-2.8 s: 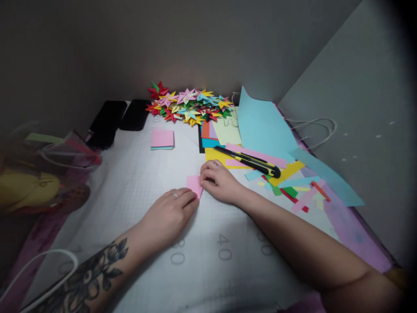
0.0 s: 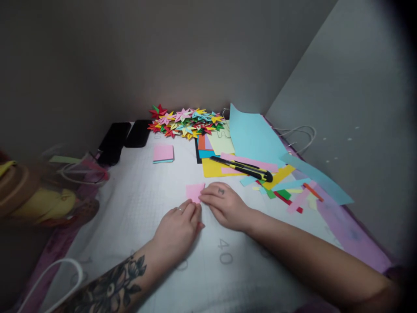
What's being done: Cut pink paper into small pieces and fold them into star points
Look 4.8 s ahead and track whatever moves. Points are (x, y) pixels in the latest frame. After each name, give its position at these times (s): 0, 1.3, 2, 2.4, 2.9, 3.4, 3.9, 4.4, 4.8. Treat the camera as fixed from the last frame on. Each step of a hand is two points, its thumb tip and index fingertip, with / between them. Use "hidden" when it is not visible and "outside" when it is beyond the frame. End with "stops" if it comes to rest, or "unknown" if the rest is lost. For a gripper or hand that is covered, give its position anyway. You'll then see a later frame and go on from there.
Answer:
small pink folded paper: (195, 193) (195, 194) (192, 197) (193, 196) (193, 196) (193, 195) (190, 195) (191, 194) (190, 186)
left hand: (198, 221)/(200, 207) (181, 198)/(187, 183) (187, 199)/(189, 204) (190, 196)/(189, 201) (190, 196)/(188, 201) (190, 195)/(186, 198) (181, 187)/(181, 186) (183, 196)/(184, 195) (179, 189)/(180, 193)
right hand: (210, 202)/(199, 200) (207, 215)/(198, 206) (206, 221)/(195, 212) (204, 222)/(195, 213) (204, 223)/(194, 213) (204, 225)/(195, 215) (197, 231)/(195, 218) (196, 233)/(195, 218) (202, 202)/(202, 193)

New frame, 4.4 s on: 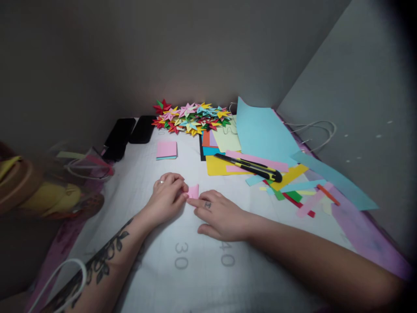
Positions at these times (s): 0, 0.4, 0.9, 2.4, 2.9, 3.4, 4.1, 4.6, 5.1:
small pink folded paper: (193, 192) (192, 184) (196, 191) (196, 218) (194, 200) (195, 199) (194, 203) (186, 195) (192, 197)
left hand: (185, 194)/(187, 192) (181, 187)/(182, 190) (192, 196)/(189, 188) (187, 214)/(196, 209) (195, 201)/(198, 202) (198, 202)/(200, 203) (202, 205)/(199, 210) (193, 194)/(194, 198) (195, 199)/(191, 200)
right hand: (198, 231)/(197, 217) (204, 200)/(204, 192) (206, 195)/(209, 202) (208, 210)/(205, 207) (206, 205)/(203, 205) (206, 200)/(206, 200) (207, 204)/(207, 204) (209, 196)/(212, 194) (202, 206)/(202, 198)

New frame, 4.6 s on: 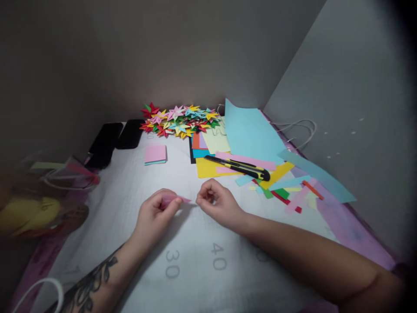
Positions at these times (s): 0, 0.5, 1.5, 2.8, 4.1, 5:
small pink folded paper: (175, 201) (182, 202) (200, 201) (193, 205) (201, 201) (188, 186)
left hand: (182, 200)/(183, 204) (184, 205)/(181, 206) (183, 208)/(183, 211) (189, 207)/(183, 208) (189, 208)/(187, 210) (178, 197)/(168, 199)
right hand: (199, 201)/(201, 198) (192, 212)/(192, 203) (195, 204)/(195, 206) (194, 206)/(193, 205) (192, 206)/(195, 195) (193, 200)/(197, 183)

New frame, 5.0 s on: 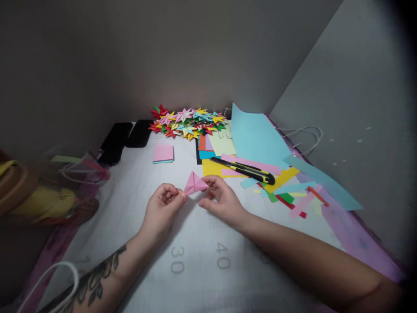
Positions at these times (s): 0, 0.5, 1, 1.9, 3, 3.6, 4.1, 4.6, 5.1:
small pink folded paper: (195, 184) (202, 191) (194, 196) (193, 199) (197, 195) (199, 193) (194, 205) (189, 195) (194, 200)
left hand: (186, 194)/(176, 196) (194, 207)/(189, 205) (192, 201)/(184, 189) (186, 205)/(193, 198) (190, 202)/(190, 201) (193, 201)/(184, 203) (197, 203)/(196, 210) (185, 194)/(186, 197) (198, 202)/(195, 207)
right hand: (200, 198)/(203, 182) (198, 200)/(200, 199) (200, 196)/(205, 200) (202, 197)/(196, 198) (205, 197)/(201, 199) (202, 196)/(208, 197) (198, 204)/(203, 204) (199, 199)/(207, 197) (197, 199)/(202, 207)

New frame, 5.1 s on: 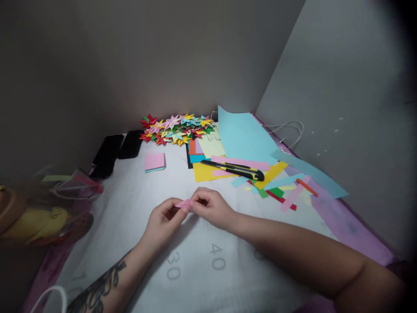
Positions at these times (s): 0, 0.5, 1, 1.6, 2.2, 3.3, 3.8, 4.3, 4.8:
small pink folded paper: (185, 205) (188, 208) (189, 204) (193, 209) (189, 198) (188, 208) (188, 209) (188, 213) (191, 215)
left hand: (188, 207)/(188, 211) (184, 206)/(185, 213) (183, 207)/(183, 214) (186, 210)/(188, 216) (178, 205)/(179, 213) (181, 205)/(184, 204) (187, 209)/(187, 209) (186, 210)/(186, 215) (190, 213)/(190, 216)
right hand: (188, 204)/(194, 211) (190, 203)/(192, 209) (196, 203)/(189, 192) (191, 199)/(194, 201) (194, 188)/(190, 197) (190, 204)/(189, 207) (192, 206)/(191, 209) (191, 209)/(191, 214) (191, 211)/(193, 211)

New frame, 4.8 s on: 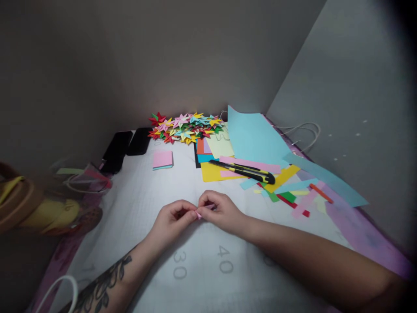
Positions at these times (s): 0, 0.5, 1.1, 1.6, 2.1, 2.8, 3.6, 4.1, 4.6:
small pink folded paper: (199, 215) (194, 206) (196, 208) (198, 207) (197, 210) (194, 208) (192, 204) (195, 216) (194, 206)
left hand: (198, 213)/(197, 216) (192, 206)/(192, 209) (192, 208)/(193, 211) (193, 210)/(194, 213) (194, 206)/(195, 210) (199, 209)/(195, 204) (185, 199)/(184, 206) (191, 207)/(191, 213) (188, 202)/(187, 211)
right hand: (199, 211)/(201, 211) (198, 214)/(196, 208) (199, 211)/(196, 208) (202, 207)/(203, 210) (201, 206)/(202, 206) (202, 205)/(203, 202) (206, 197)/(210, 195) (200, 211)/(200, 204) (201, 204)/(204, 200)

